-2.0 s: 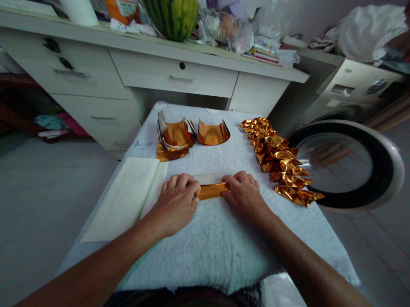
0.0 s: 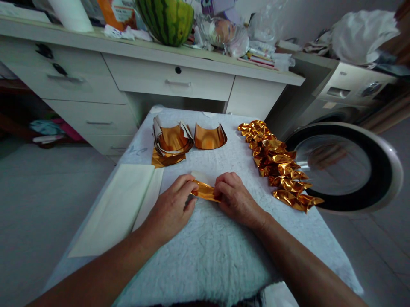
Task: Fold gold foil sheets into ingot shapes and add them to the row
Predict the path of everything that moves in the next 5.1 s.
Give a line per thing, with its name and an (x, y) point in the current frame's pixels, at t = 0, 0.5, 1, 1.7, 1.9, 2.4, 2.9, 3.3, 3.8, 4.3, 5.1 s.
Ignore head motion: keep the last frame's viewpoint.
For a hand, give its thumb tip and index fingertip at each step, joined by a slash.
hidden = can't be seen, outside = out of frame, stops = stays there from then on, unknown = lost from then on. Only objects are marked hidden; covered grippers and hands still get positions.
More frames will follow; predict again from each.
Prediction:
left hand: (192, 197)/(199, 192) (190, 198)/(197, 197) (193, 199)/(196, 202) (195, 201)/(200, 206) (196, 203)/(204, 203) (198, 204)/(200, 209) (199, 200)/(199, 205) (199, 198)/(199, 203) (199, 199)/(199, 203) (200, 198)/(199, 202) (197, 199)/(207, 197)
right hand: (223, 198)/(216, 198) (215, 201)/(208, 203) (211, 205)/(207, 204) (215, 210)/(209, 203) (214, 203)/(210, 204) (209, 206)/(209, 206) (210, 201)/(211, 202) (208, 198)/(212, 202) (209, 198)/(213, 203) (209, 198)/(213, 202) (209, 198)/(212, 195)

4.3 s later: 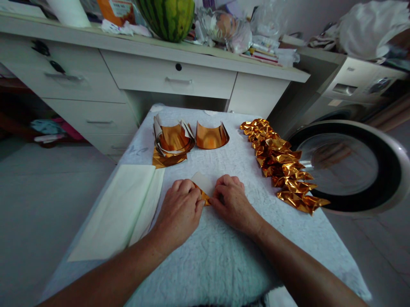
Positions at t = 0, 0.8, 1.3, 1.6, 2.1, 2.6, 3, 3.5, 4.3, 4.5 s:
gold foil sheet with white backing: (204, 191) (204, 191) (204, 191) (205, 191) (206, 192) (206, 192) (201, 190) (202, 190) (208, 186) (211, 183)
left hand: (201, 199)/(201, 203) (199, 200)/(209, 198) (198, 201)/(208, 199) (196, 203)/(207, 199) (195, 203)/(208, 199) (193, 205)/(208, 199) (195, 191)/(194, 174) (192, 188)/(197, 171) (194, 191)/(197, 177) (193, 196)/(203, 183)
right hand: (211, 199)/(215, 203) (211, 199)/(214, 196) (208, 199)/(212, 187) (215, 200)/(214, 175) (222, 199)/(221, 168) (215, 201)/(220, 169) (217, 202)/(216, 176) (213, 203)/(212, 189) (222, 182)/(231, 174) (225, 180)/(233, 175)

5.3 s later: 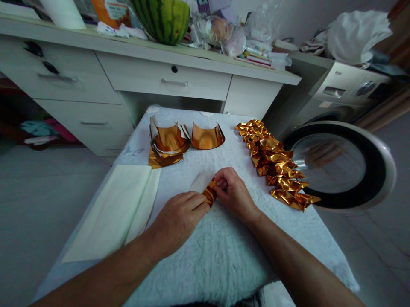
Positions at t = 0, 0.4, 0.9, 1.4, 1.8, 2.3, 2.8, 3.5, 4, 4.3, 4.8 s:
left hand: (207, 210)/(208, 212) (206, 210)/(210, 210) (202, 209)/(204, 211) (201, 205)/(201, 209) (200, 208)/(199, 209) (198, 208)/(195, 210) (196, 203)/(195, 211) (196, 204)/(194, 211) (195, 203)/(193, 212) stops
right hand: (217, 188)/(215, 183) (216, 193)/(208, 197) (214, 210)/(209, 205) (210, 205)/(206, 205) (208, 203)/(207, 206) (206, 204)/(205, 207) (207, 201)/(206, 205) (206, 201)/(204, 204) (206, 197)/(206, 202) stops

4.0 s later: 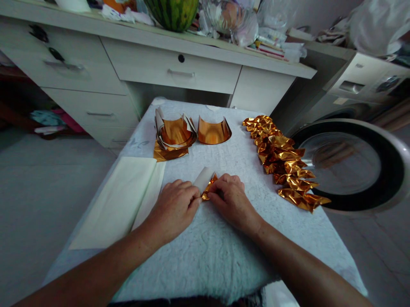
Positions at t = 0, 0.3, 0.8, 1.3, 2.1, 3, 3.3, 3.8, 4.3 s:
left hand: (199, 198)/(197, 206) (199, 197)/(196, 206) (197, 196)/(196, 205) (197, 197)/(196, 204) (199, 195)/(208, 193) (201, 199)/(209, 192) (200, 199)/(209, 192) (202, 197)/(209, 193) (203, 197)/(212, 194)
right hand: (211, 193)/(211, 197) (210, 193)/(212, 197) (210, 193)/(212, 196) (210, 192)/(212, 196) (212, 193)/(213, 193) (216, 192)/(213, 178) (219, 193)/(215, 176) (217, 194)/(212, 186) (221, 195)/(214, 187)

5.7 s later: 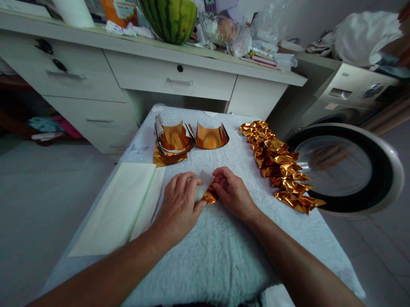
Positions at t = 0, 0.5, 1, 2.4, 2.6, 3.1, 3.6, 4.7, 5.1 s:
gold foil sheet with white backing: (206, 188) (208, 185) (206, 181) (203, 178) (202, 179) (203, 183) (203, 191) stops
left hand: (201, 198)/(202, 185) (200, 197)/(196, 167) (197, 183)/(188, 166) (199, 188)/(197, 174) (197, 186)/(195, 174) (193, 187)/(203, 175) (197, 192)/(208, 183) (198, 203)/(200, 206) (201, 203)/(201, 207)
right hand: (216, 185)/(211, 178) (216, 184)/(218, 181) (214, 191)/(219, 188) (211, 191)/(213, 179) (222, 188)/(217, 173) (216, 196)/(211, 199) (210, 205)/(205, 205) (208, 200)/(210, 202) (207, 200)/(210, 201)

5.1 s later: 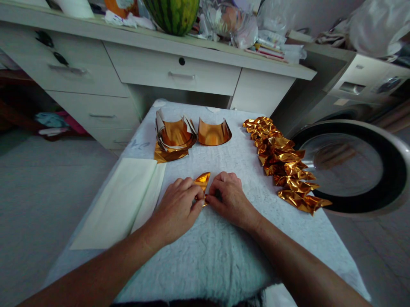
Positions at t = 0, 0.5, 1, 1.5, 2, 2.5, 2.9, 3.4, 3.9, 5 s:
left hand: (202, 200)/(202, 204) (203, 202)/(202, 204) (200, 199)/(201, 204) (202, 202)/(202, 202) (200, 197)/(205, 201) (204, 202)/(203, 201) (203, 201)/(207, 196) (204, 201)/(208, 197) (203, 203)/(209, 197) (196, 196)/(203, 196)
right hand: (208, 197)/(211, 198) (208, 196)/(211, 199) (207, 195)/(211, 198) (209, 194)/(211, 191) (209, 195)/(211, 195) (209, 195)/(211, 195) (208, 197)/(212, 187) (209, 195)/(211, 183) (215, 194)/(215, 177) (218, 183)/(213, 185)

